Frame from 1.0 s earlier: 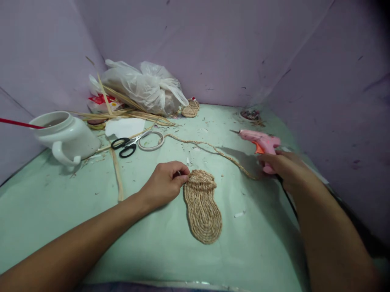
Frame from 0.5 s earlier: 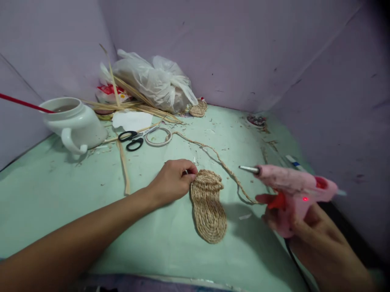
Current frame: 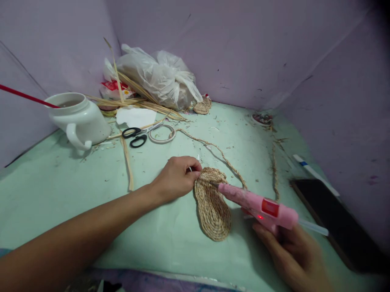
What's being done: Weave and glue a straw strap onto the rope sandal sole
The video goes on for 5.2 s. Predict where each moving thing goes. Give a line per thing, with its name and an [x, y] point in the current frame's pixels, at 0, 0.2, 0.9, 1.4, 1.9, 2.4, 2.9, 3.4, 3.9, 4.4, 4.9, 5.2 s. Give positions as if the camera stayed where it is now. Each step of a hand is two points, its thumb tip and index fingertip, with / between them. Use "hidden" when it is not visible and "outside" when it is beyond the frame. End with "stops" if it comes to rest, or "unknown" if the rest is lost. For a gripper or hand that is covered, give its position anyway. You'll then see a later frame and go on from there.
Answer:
pink hot glue gun: [260, 199] [247, 201] [238, 198] [239, 198] [240, 198] [239, 198] [246, 202] [252, 206] [268, 137] [259, 146] stops

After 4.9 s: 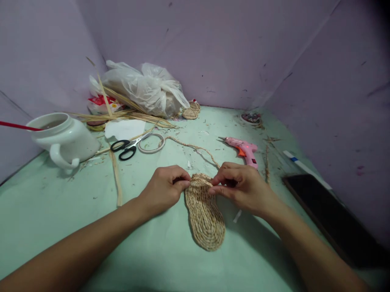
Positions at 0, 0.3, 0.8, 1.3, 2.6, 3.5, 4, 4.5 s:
right hand: [209, 190]/[212, 189] [209, 191]/[214, 187] [221, 195]/[222, 194] [216, 190]/[216, 191] [218, 190]/[218, 192] [217, 191]/[215, 191] [218, 188]/[222, 181] [202, 182]/[200, 170]

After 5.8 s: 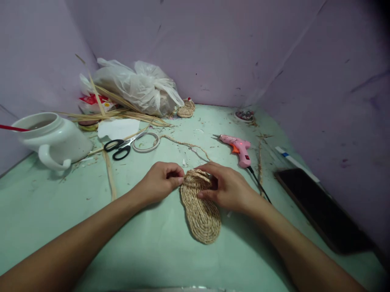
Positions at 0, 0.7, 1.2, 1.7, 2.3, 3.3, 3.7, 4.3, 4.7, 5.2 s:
short braided straw strap: [198, 176] [198, 180] [196, 179] [195, 179] [192, 181] [195, 178] [194, 173] stops
left hand: [184, 181]/[183, 183] [186, 182]/[183, 182] [185, 181]/[181, 180] [184, 180]/[182, 180] [180, 181]/[181, 178] [189, 177]/[185, 182] [187, 173]/[185, 169] [190, 171]/[190, 171] [190, 172]/[190, 171] [179, 169]/[180, 168]
right hand: [199, 194]/[194, 174] [220, 183]/[220, 181] [211, 194]/[210, 183] [204, 205]/[203, 206] [204, 187]/[206, 190] [203, 181]/[203, 184] [204, 177]/[205, 179] [201, 173]/[197, 167] [201, 170]/[196, 168] [197, 178]/[197, 167]

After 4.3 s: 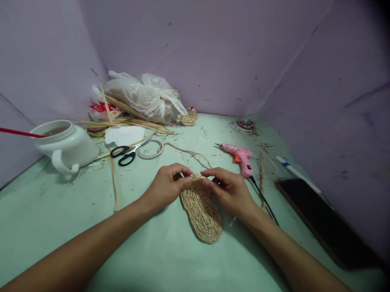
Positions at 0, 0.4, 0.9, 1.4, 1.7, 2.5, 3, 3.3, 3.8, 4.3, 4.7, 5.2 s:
woven rope sandal sole: [202, 209] [202, 210] [201, 210] [201, 209] [200, 208] [190, 213] stops
short braided straw strap: [197, 178] [197, 177] [197, 180] [197, 180] [194, 179] [197, 174] [203, 169] [204, 170] [208, 169] [212, 168] [203, 179] [203, 180]
black-handled scissors: [130, 152] [130, 152] [130, 152] [130, 152] [130, 152] [132, 152] [128, 152] [131, 151] [109, 117] [184, 197] [190, 192] [189, 194]
left hand: [193, 179]/[194, 179] [193, 179]/[194, 178] [183, 177]/[184, 176] [182, 187]/[183, 189] [179, 180]/[180, 182] [119, 164]/[123, 162] [118, 148]/[122, 148] [123, 159]/[126, 154] [112, 128]/[108, 117] [187, 206]/[186, 212] [180, 204]/[179, 206] [179, 203]/[178, 207]
right hand: [204, 181]/[200, 175] [204, 178]/[199, 176] [201, 186]/[200, 175] [195, 196]/[195, 173] [194, 197]/[197, 170] [202, 176]/[197, 173] [209, 173]/[203, 165] [209, 173]/[205, 172] [211, 170]/[206, 168] [215, 168]/[211, 171] [205, 178]/[200, 179] [206, 178]/[202, 180]

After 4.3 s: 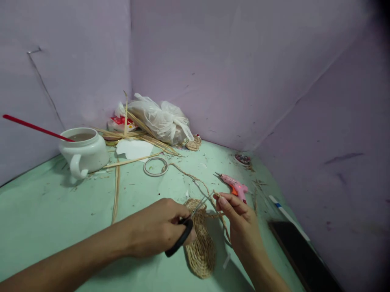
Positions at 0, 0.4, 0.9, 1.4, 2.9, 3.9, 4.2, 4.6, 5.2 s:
short braided straw strap: [216, 198] [207, 207] [207, 208] [204, 208] [205, 212] [200, 212] [200, 209] [195, 210] [201, 208]
black-handled scissors: [189, 222] [193, 218] [193, 220] [192, 218] [189, 229] [134, 165] stops
left hand: [195, 232]/[192, 238] [185, 229]/[185, 231] [185, 228]/[184, 231] [184, 232]/[184, 237] [174, 245]/[182, 253] [181, 193]/[183, 198] [195, 212]/[193, 217] [193, 213]/[195, 219] [188, 209]/[189, 214]
right hand: [219, 198]/[214, 200] [209, 206]/[204, 206] [210, 206]/[206, 208] [206, 210]/[200, 209] [204, 213]/[206, 230] [201, 215]/[203, 220] [201, 214]/[198, 210] [201, 209]/[197, 212] [214, 201]/[210, 197]

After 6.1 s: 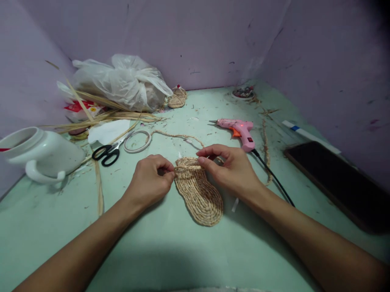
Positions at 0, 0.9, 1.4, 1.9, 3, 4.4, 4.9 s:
left hand: [173, 173]/[175, 175] [173, 173]/[175, 176] [178, 173]/[175, 177] [175, 174]/[173, 179] [169, 179]/[178, 182] [169, 190]/[171, 194] [173, 179]/[169, 175]
right hand: [200, 158]/[196, 156] [192, 165]/[194, 160] [192, 167]/[195, 162] [192, 167]/[197, 167] [192, 171]/[188, 171] [204, 183]/[205, 181] [200, 174]/[209, 180]

